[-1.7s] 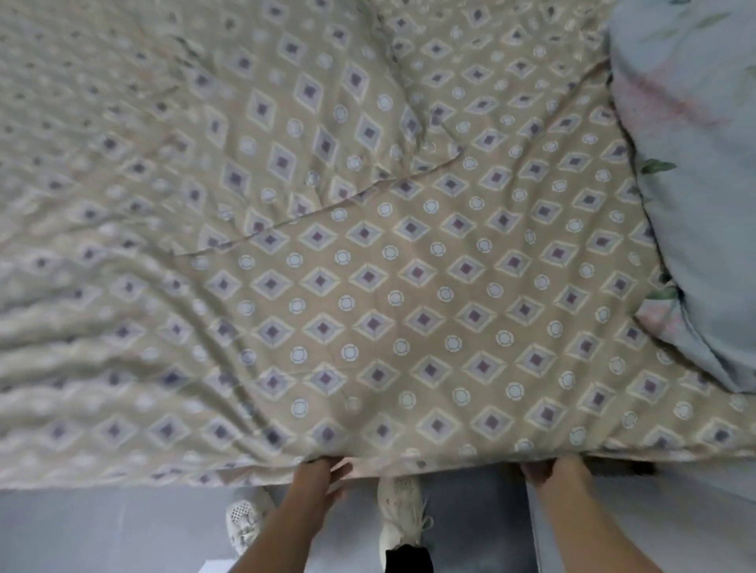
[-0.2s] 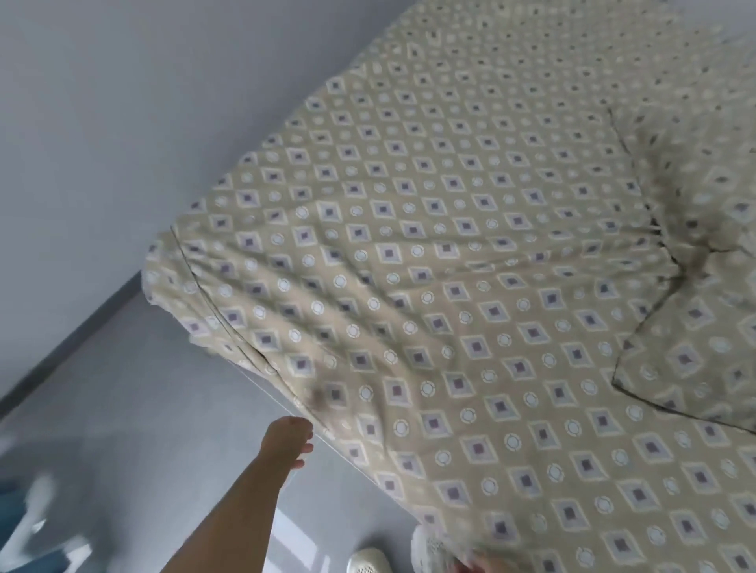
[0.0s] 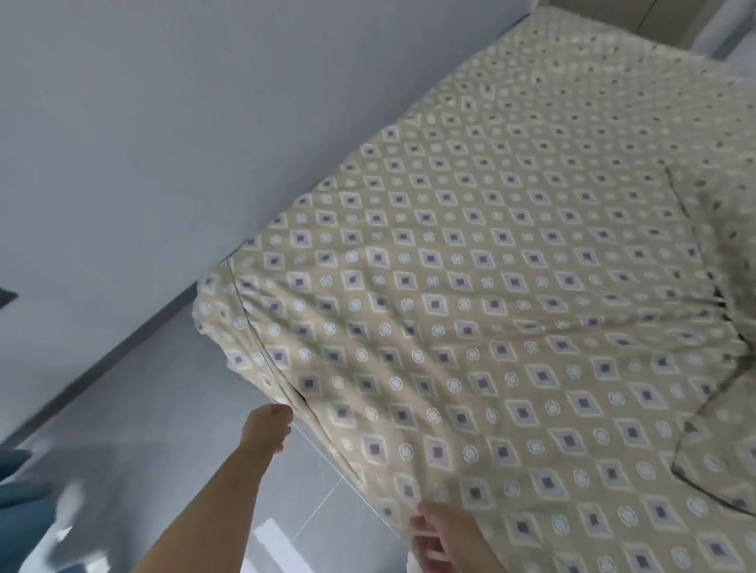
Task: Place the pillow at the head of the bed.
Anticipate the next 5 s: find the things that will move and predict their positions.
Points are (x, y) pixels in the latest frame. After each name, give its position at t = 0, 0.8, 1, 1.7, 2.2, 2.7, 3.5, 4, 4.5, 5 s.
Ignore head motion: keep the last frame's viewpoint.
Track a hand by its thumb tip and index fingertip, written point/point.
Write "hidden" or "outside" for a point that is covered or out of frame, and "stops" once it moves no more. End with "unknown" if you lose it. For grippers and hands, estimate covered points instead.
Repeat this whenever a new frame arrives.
beige diamond-patterned bed sheet: (496, 284) (399, 226) (394, 229) (425, 219) (450, 173) (612, 283) (612, 283) (612, 283) (607, 8) outside
left hand: (287, 417)/(292, 420) (152, 328)/(156, 330) (151, 335)/(127, 338) (191, 287)/(200, 288) (220, 272)/(218, 285) (261, 135)/(260, 150) outside/(423, 12) (495, 3)/(491, 16) (536, 11)/(544, 12) outside/(528, 1)
right hand: (418, 517)/(417, 515) (274, 299)/(261, 292) (264, 290)/(252, 286) (269, 290)/(263, 286) (288, 270)/(302, 261) (287, 144)/(308, 151) (427, 22)/(445, 28) (493, 23)/(504, 25) (549, 19)/(560, 17) (562, 13)/(575, 11)

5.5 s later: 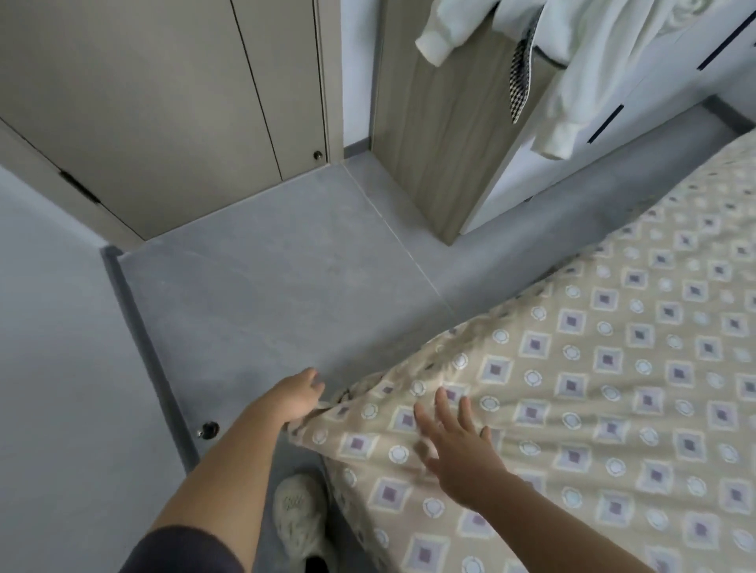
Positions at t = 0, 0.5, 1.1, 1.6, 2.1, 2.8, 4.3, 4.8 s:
beige diamond-patterned bed sheet: (591, 402) (584, 349) (513, 297) (525, 338) (696, 279) (696, 279) outside (716, 336)
left hand: (323, 382)/(317, 371) (318, 366)/(305, 378) (286, 341)/(269, 350) (320, 379)/(315, 387) (378, 296)/(378, 303) (561, 214)/(557, 225) (665, 219)/(657, 235) (637, 191)/(612, 202)
right hand: (424, 448)/(415, 398) (405, 353)/(403, 334) (361, 298)/(361, 304) (382, 352)/(384, 353) (478, 311)/(486, 286) (544, 277)/(541, 284) (533, 296)/(545, 296) unknown

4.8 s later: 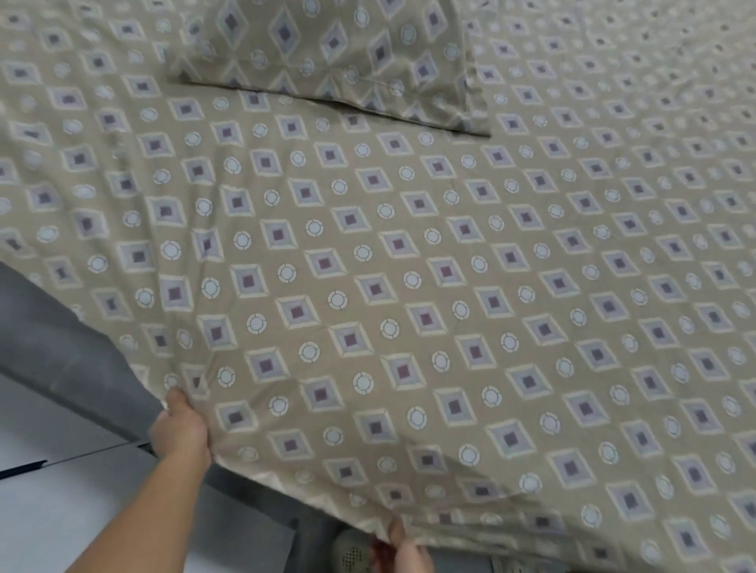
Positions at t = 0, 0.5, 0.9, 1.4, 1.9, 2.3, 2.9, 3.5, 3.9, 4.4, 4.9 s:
beige diamond-patterned bed sheet: (413, 272) (397, 219) (333, 174) (113, 77) outside outside outside outside outside outside outside
left hand: (175, 388)/(192, 402) (178, 331)/(191, 329) (105, 296)/(116, 304) (27, 225)/(35, 240) outside outside outside outside outside outside outside

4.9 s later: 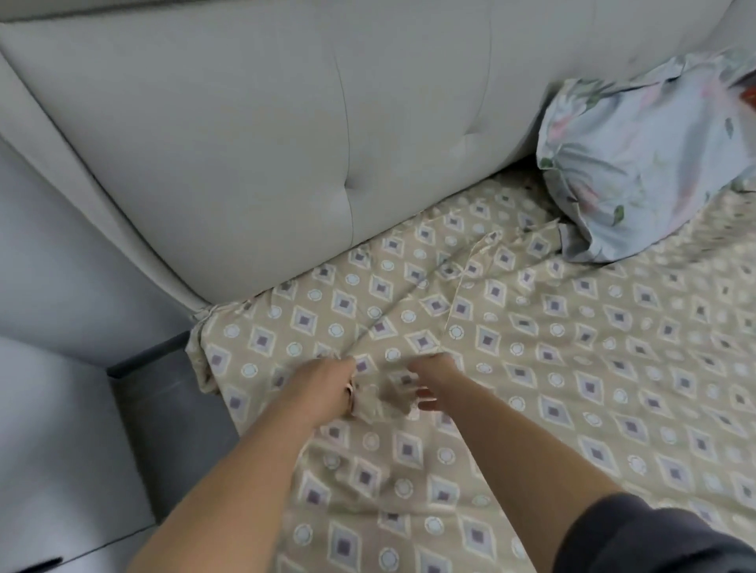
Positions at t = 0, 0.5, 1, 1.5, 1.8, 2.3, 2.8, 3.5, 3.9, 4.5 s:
beige diamond-patterned bed sheet: (532, 366) (492, 338) (460, 325) (478, 341) stops
beige diamond-patterned pillow: outside outside outside outside outside outside outside (687, 452) (679, 395) (679, 395)
left hand: (339, 381)/(346, 372) (266, 333)/(258, 332) (258, 341)/(252, 329) (285, 339)/(241, 318) (425, 368)/(425, 326) (612, 461)/(628, 445) outside (666, 428)/(644, 418) (557, 320)/(554, 333) (527, 219)/(524, 209)
right hand: (406, 370)/(413, 368) (357, 249)/(356, 265) (316, 290)/(320, 279) (348, 304)/(339, 284) (518, 358)/(512, 341) outside outside outside (744, 448)/outside (580, 321)/(606, 318)

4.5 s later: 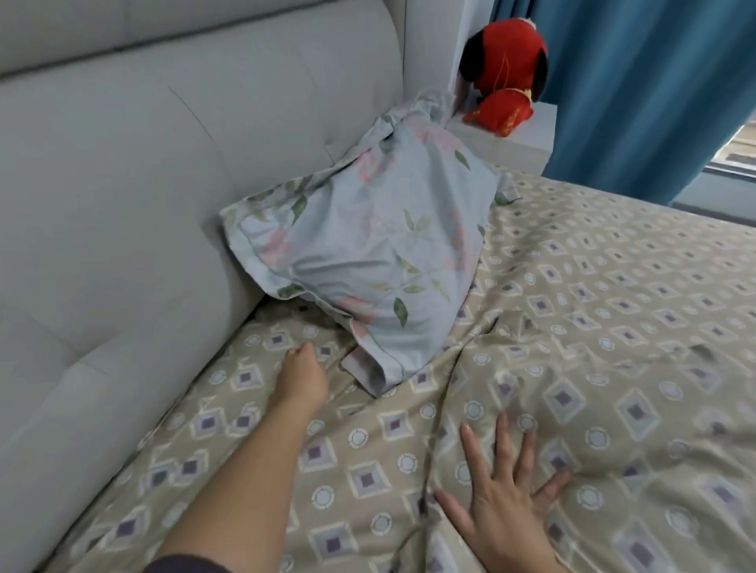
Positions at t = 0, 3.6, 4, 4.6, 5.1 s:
light blue floral pillow: (384, 236) hidden (579, 261) stops

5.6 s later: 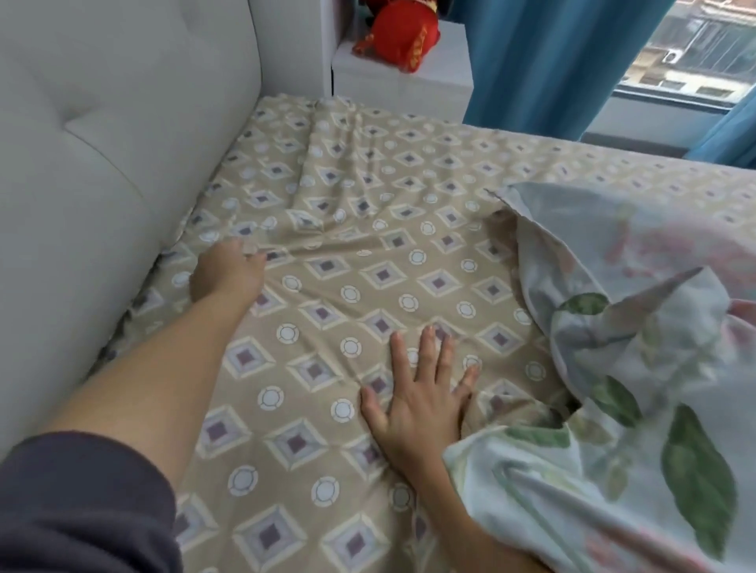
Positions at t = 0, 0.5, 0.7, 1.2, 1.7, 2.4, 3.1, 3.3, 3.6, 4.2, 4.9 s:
beige diamond-patterned bed sheet: (366, 284) (332, 257) (333, 248) (385, 223) (349, 412) stops
beige diamond-patterned pillow: (508, 419) (508, 419) (508, 419) (508, 419) (508, 419) (508, 419) (508, 419) (508, 419) (508, 419) (508, 419) outside
light blue floral pillow: (650, 378) (650, 378) (650, 378) (650, 378) (650, 378) (650, 378) (650, 378) (614, 396) (619, 403) (353, 158) (254, 504)
left hand: (257, 249)/(239, 257) (260, 259)/(251, 284) (283, 227)/(274, 254) (288, 198)/(284, 213) (297, 266)/(279, 224) (325, 480)/(299, 424) outside outside/(608, 473) outside/(691, 525) unknown
right hand: (365, 390)/(396, 346) (334, 280)/(359, 244) (333, 280)/(361, 242) (322, 291)/(353, 262) (329, 277)/(351, 244) (342, 405)/(346, 357) outside outside outside outside outside

